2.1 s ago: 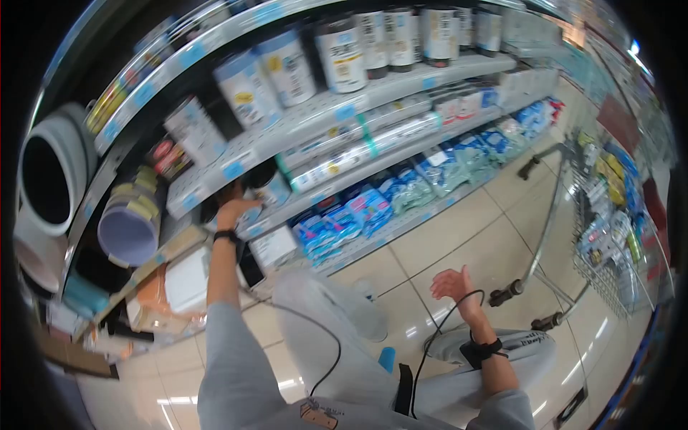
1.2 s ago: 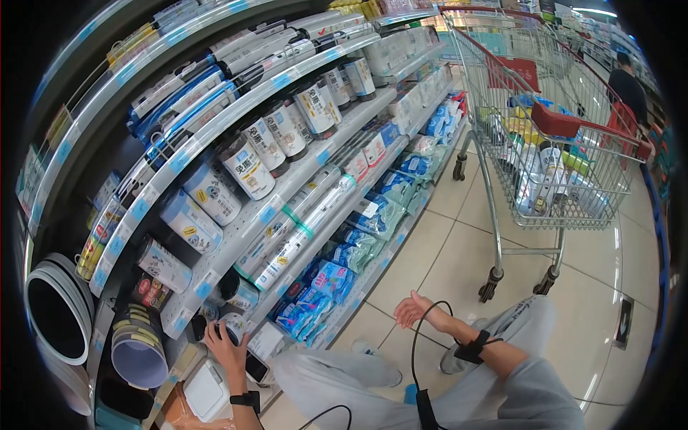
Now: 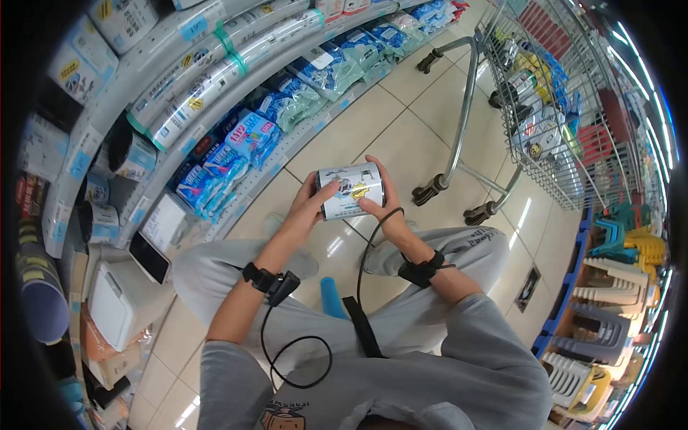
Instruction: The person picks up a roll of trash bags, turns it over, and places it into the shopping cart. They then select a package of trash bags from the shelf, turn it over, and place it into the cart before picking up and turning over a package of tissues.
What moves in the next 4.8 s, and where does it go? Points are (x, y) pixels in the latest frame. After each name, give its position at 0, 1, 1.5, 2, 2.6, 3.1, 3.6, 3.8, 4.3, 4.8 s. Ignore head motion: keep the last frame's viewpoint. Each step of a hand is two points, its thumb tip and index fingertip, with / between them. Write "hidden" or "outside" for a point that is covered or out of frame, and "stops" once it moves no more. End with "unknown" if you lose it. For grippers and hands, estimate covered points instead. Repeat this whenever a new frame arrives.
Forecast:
black trash bag roll with white and blue label: (350, 190) (346, 193) (349, 193) (349, 194) (348, 195) (346, 226) (352, 182) (344, 182) (342, 196) (345, 187)
left hand: (334, 181)/(334, 177) (341, 192)/(328, 173) (340, 187)/(330, 174) (351, 216)/(328, 164) (350, 211)/(321, 163) (346, 231)/(343, 168) (356, 221)/(334, 171) (344, 215)/(323, 162) (319, 182)/(321, 170) (341, 204)/(320, 159)
right hand: (357, 202)/(369, 158) (361, 193)/(367, 154) (360, 203)/(366, 164) (364, 189)/(364, 161) (360, 207)/(355, 166) (354, 213)/(336, 202) (385, 175)/(372, 152) (388, 179)/(376, 147) (354, 210)/(358, 159) (363, 191)/(368, 154)

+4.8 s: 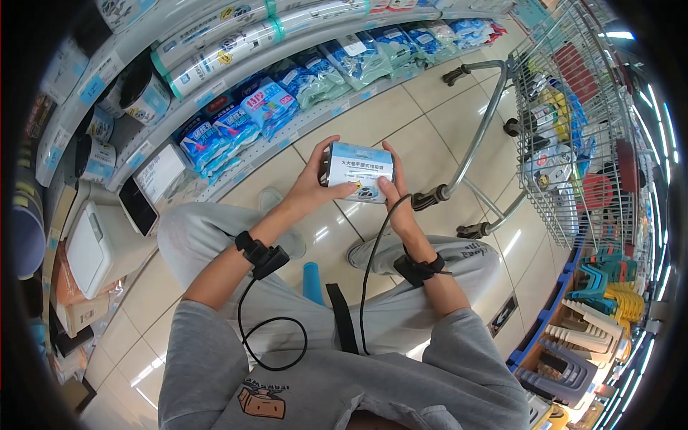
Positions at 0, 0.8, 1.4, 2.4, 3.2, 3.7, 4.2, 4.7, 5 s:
black trash bag roll with white and blue label: (357, 172) (362, 180) (354, 178) (343, 169) (348, 173) (349, 173) (342, 172) (356, 192) (359, 189)
left hand: (353, 187)/(340, 138) (356, 210)/(352, 148) (348, 179)/(341, 156) (327, 152)/(340, 151) (336, 174)/(339, 146) (337, 179)/(339, 146) (339, 164)/(340, 152) (356, 197)/(352, 151) (359, 194)/(348, 151)
right hand: (377, 179)/(387, 145) (381, 177)/(394, 141) (374, 183)/(387, 140) (356, 187)/(373, 150) (362, 198)/(366, 155) (362, 203)/(367, 153) (362, 197)/(367, 152) (367, 187)/(362, 157) (368, 190)/(375, 150)

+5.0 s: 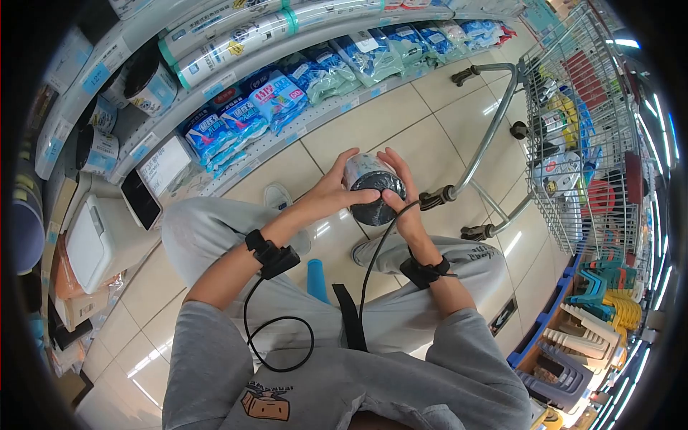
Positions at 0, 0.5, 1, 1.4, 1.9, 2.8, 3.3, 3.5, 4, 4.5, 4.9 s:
black trash bag roll with white and blue label: (373, 189) (371, 193) (388, 199) (377, 200) (377, 198) (380, 201) (403, 218) (413, 221) (382, 206) (381, 198) (361, 195)
left hand: (374, 195)/(363, 149) (371, 210)/(357, 154) (392, 232)/(383, 156) (381, 228)/(376, 158) (383, 221)/(374, 155) (387, 233)/(388, 173) (451, 300)/(462, 259) (479, 329)/(488, 294) unknown
right hand: (384, 191)/(390, 150) (372, 215)/(385, 150) (387, 231)/(396, 158) (372, 226)/(384, 159) (375, 231)/(386, 157) (378, 229)/(389, 160) (382, 226)/(386, 164) (379, 226)/(380, 165) (381, 228)/(381, 174) (389, 220)/(381, 174) (364, 218)/(364, 167)

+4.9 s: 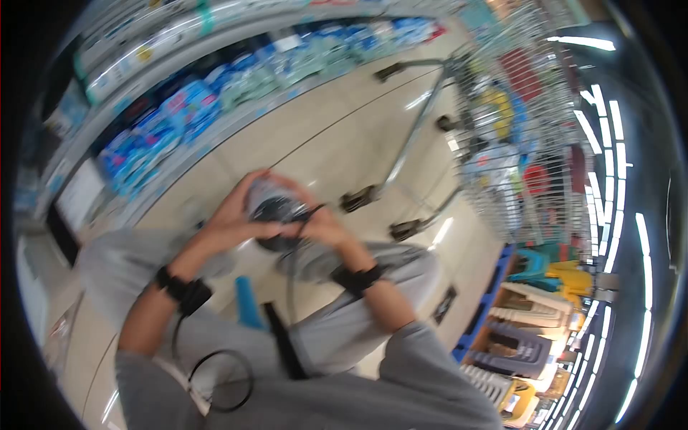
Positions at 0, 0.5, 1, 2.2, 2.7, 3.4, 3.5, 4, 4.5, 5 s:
black trash bag roll with white and blue label: (275, 212) (274, 185) (282, 198) (283, 186) (282, 190) (282, 187) (281, 187) (275, 182) (283, 189) (282, 191)
left hand: (278, 235)/(268, 172) (282, 216)/(269, 144) (263, 176)/(271, 151) (283, 216)/(271, 158) (284, 220)/(268, 163) unknown
right hand: (281, 237)/(277, 178) (292, 201)/(292, 164) (329, 180)/(292, 172) (306, 193)/(312, 152) (303, 198)/(311, 157) (302, 194)/(309, 154) (302, 194)/(309, 154) (294, 208)/(314, 150) (299, 194)/(314, 152) (302, 195)/(311, 154)

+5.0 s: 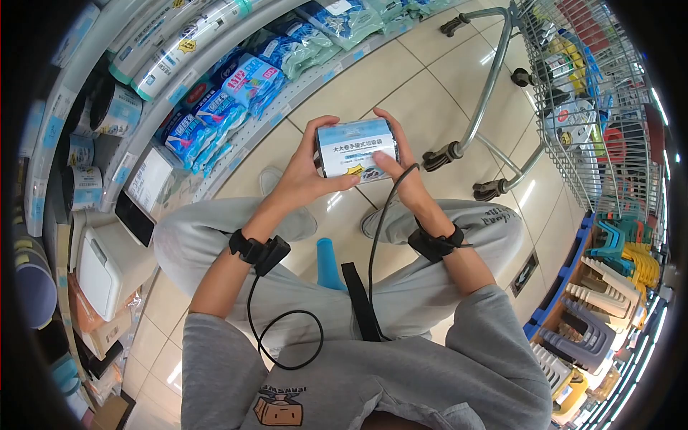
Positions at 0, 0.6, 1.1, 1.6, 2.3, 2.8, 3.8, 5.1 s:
black trash bag roll with white and blue label: (356, 152) (355, 156) (330, 149) (466, 42) hidden hidden (617, 184) hidden
left hand: (355, 182)/(339, 121) (358, 186)/(337, 119) (315, 135)/(331, 141) (550, 47)/(485, 4) unknown
right hand: (373, 154)/(380, 111) (384, 144)/(377, 118) (390, 154)/(382, 116) (446, 137)/(412, 113) (406, 143)/(373, 130) (386, 158)/(358, 143) (403, 172)/(371, 163) (387, 168)/(365, 152)

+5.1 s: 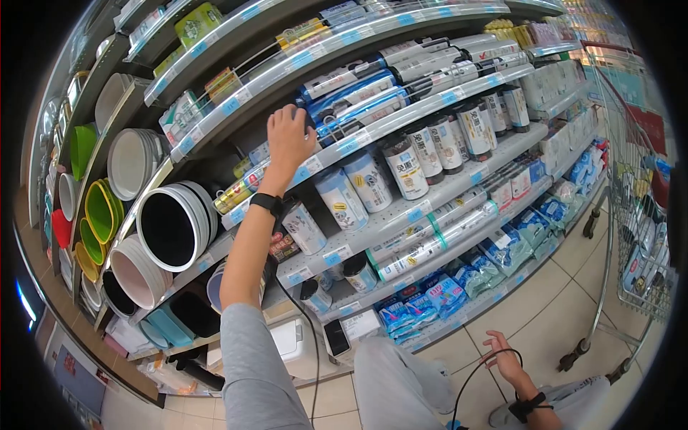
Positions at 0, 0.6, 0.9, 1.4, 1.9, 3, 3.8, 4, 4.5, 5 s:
teal and white package of trash bags: (181, 116) (181, 116) (181, 116) (175, 110) (170, 113) (175, 110) (149, 111) (160, 109) (445, 353) (502, 338)
left hand: (308, 128)/(304, 113) (191, 113)/(180, 100) (182, 101)/(172, 90) (179, 104)/(175, 94) (192, 102)/(179, 92) (184, 90)/(172, 92) (123, 117)/(128, 117) (138, 107)/(147, 99) (383, 338)/(428, 304) (482, 314)/(500, 284)
right hand: (494, 339)/(488, 334) (502, 340)/(493, 341) (497, 343)/(487, 346) (513, 359)/(503, 355) (516, 360)/(507, 357) (520, 354)/(505, 364) (505, 344)/(487, 352) (503, 347)/(486, 353) (529, 354)/(491, 335) (517, 337)/(499, 327)

